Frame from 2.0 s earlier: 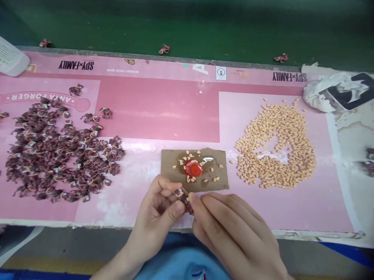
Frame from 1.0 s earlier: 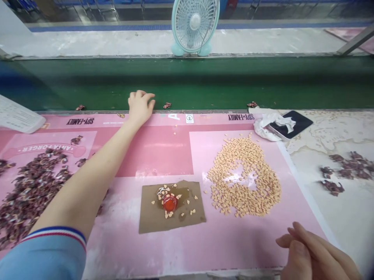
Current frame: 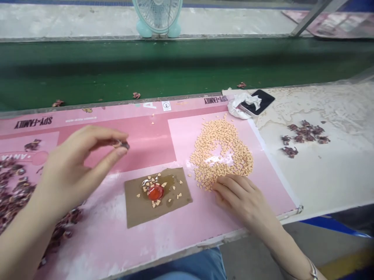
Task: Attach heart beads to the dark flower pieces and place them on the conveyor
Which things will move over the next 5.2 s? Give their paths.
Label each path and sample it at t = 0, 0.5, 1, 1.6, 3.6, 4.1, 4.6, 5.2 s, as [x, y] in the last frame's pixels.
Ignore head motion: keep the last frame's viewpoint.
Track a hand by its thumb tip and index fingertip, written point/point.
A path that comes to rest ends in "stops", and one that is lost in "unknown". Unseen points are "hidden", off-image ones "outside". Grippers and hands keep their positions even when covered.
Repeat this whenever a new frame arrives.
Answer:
dark flower piece: [121, 144] hidden hidden [129, 213] hidden [204, 90] stops
dark flower piece: [58, 103] [58, 103] [58, 103] [58, 103] [58, 103] [150, 93] hidden hidden
beige heart bead: hidden [158, 222] [158, 207] [160, 195] hidden hidden hidden hidden
left hand: [122, 150]/[128, 141] [152, 220]/[155, 227] [141, 219]/[142, 219] [121, 216]/[122, 204] [133, 98]/[133, 92] [156, 95]/[158, 92] [112, 189]/[117, 175] [145, 223]/[146, 233]
right hand: [217, 189]/[212, 189] [166, 213]/[160, 222] [164, 201]/[157, 208] [167, 195]/[161, 196] unknown

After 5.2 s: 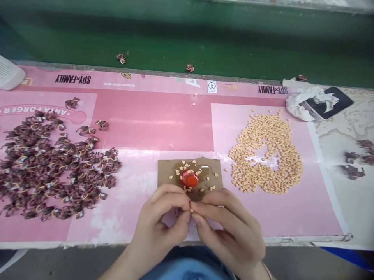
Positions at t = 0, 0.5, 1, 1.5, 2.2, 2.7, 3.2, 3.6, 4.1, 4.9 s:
dark flower piece: hidden [176, 205] [177, 195] [187, 201] [174, 190] [155, 41] [208, 71] stops
dark flower piece: [121, 58] [121, 58] [121, 58] [121, 58] [121, 58] [121, 58] [216, 59] [218, 44] [163, 165] hidden
beige heart bead: [192, 210] [198, 198] [200, 181] [190, 201] hidden hidden hidden hidden hidden hidden
left hand: [185, 207]/[190, 219] [181, 200]/[188, 204] [166, 200]/[180, 191] [172, 209]/[167, 239] [163, 197]/[159, 224] [147, 49]/[141, 49] [205, 69]/[202, 61] [204, 63]/[197, 62] [158, 164]/[165, 159] [176, 204]/[188, 217]
right hand: [201, 207]/[192, 211] [203, 192]/[199, 199] [206, 180]/[202, 184] [196, 197]/[192, 205] [229, 218]/[223, 186] unknown

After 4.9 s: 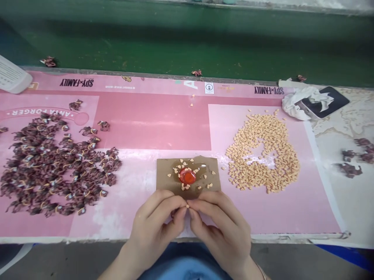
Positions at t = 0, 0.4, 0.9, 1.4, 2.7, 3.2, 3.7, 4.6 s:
dark flower piece: hidden hidden [175, 195] [182, 199] [155, 68] stops
dark flower piece: [49, 61] [49, 61] [49, 61] [49, 61] [116, 60] [120, 62] [124, 145] [124, 145]
beige heart bead: [188, 206] [196, 181] [196, 184] [183, 200] hidden hidden hidden hidden
left hand: [173, 200]/[184, 211] [161, 193]/[172, 195] [166, 196]/[172, 192] [170, 201]/[178, 207] [124, 62]/[119, 61] [122, 62]/[117, 59] unknown
right hand: [195, 204]/[190, 209] [202, 180]/[199, 185] [203, 185]/[199, 190] [192, 196]/[186, 204] unknown

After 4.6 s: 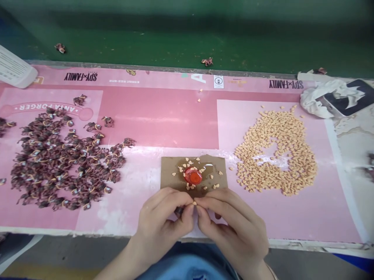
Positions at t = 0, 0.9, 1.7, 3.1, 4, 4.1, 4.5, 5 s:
dark flower piece: [60, 48] [60, 48] [60, 48] [136, 48] [130, 107] [129, 116] hidden hidden
beige heart bead: [195, 203] [203, 181] [187, 219] hidden hidden hidden hidden hidden
left hand: [185, 198]/[191, 211] [153, 205]/[158, 191] [178, 219]/[184, 225] [146, 51]/[140, 52] unknown
right hand: [202, 199]/[195, 207] [211, 182]/[206, 188] [199, 220]/[184, 218] [328, 213]/[326, 210] [283, 188]/[275, 187] [284, 188]/[277, 188] [288, 192]/[280, 192] [289, 192]/[285, 192]

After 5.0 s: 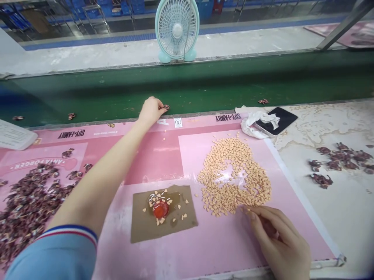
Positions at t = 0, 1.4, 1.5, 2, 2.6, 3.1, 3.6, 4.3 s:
dark flower piece: [166, 107] hidden hidden hidden hidden [145, 232] [146, 237] [149, 224]
beige heart bead: hidden [149, 246] [149, 245] [164, 216] [164, 213] [164, 221] [144, 237] hidden
left hand: [164, 110]/[162, 111] [143, 244]/[146, 255] [143, 242]/[146, 253] [135, 232]/[143, 232] [130, 233]/[132, 232] [133, 242]/[132, 250] [134, 244]/[133, 261] [140, 229]/[140, 240]
right hand: [250, 213]/[248, 213] [159, 241]/[147, 249] [158, 240]/[148, 249] [169, 215]/[163, 221] [170, 212]/[165, 217] [171, 219]/[165, 228] [150, 229]/[145, 240] [191, 235]/[176, 216]

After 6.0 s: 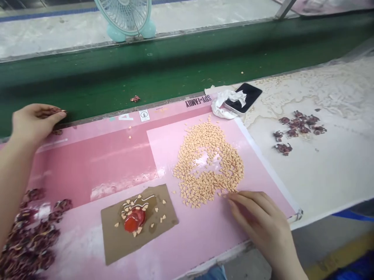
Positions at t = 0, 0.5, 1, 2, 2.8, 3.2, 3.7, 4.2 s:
dark flower piece: [101, 112] [93, 161] outside hidden outside outside outside hidden
dark flower piece: [54, 113] [47, 178] [49, 202] stops
beige heart bead: hidden hidden outside outside [115, 279] outside outside outside
left hand: [69, 106]/[65, 114] [65, 174]/[53, 176] [94, 276]/[107, 270] [107, 277]/outside [107, 278]/outside outside outside unknown
right hand: [233, 198]/[228, 198] [223, 194]/[221, 197] [136, 266]/outside [122, 269]/outside [125, 266]/[109, 279] [117, 275]/outside [112, 278]/outside [119, 274]/[119, 278]

